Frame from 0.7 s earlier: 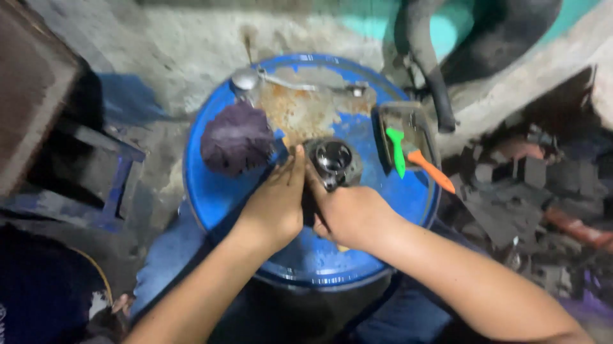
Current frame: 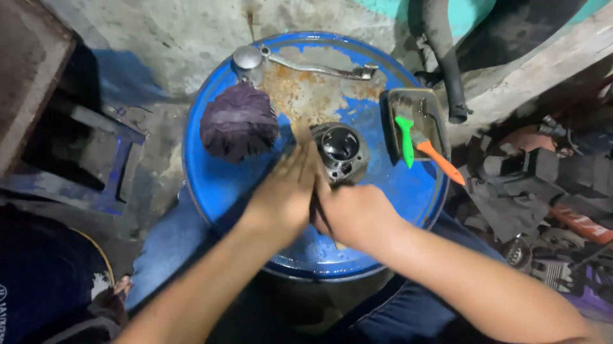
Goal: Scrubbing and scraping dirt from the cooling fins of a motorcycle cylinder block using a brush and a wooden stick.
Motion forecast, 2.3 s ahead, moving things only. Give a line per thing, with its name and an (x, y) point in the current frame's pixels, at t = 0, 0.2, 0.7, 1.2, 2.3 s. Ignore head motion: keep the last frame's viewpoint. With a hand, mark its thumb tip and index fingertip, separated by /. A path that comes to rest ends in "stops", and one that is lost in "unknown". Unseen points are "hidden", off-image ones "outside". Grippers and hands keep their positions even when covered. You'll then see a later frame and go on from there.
flat wooden stick: (317, 178) (321, 187) (326, 193) (323, 189) (328, 199)
left hand: (306, 185)/(314, 150) (304, 188)/(316, 153) (307, 206)/(321, 168) (304, 194)/(319, 160) (317, 201)/(323, 174)
right hand: (319, 209)/(322, 179) (324, 227)/(323, 186) (328, 234)/(335, 208) (329, 220)/(327, 181) (334, 233)/(330, 198)

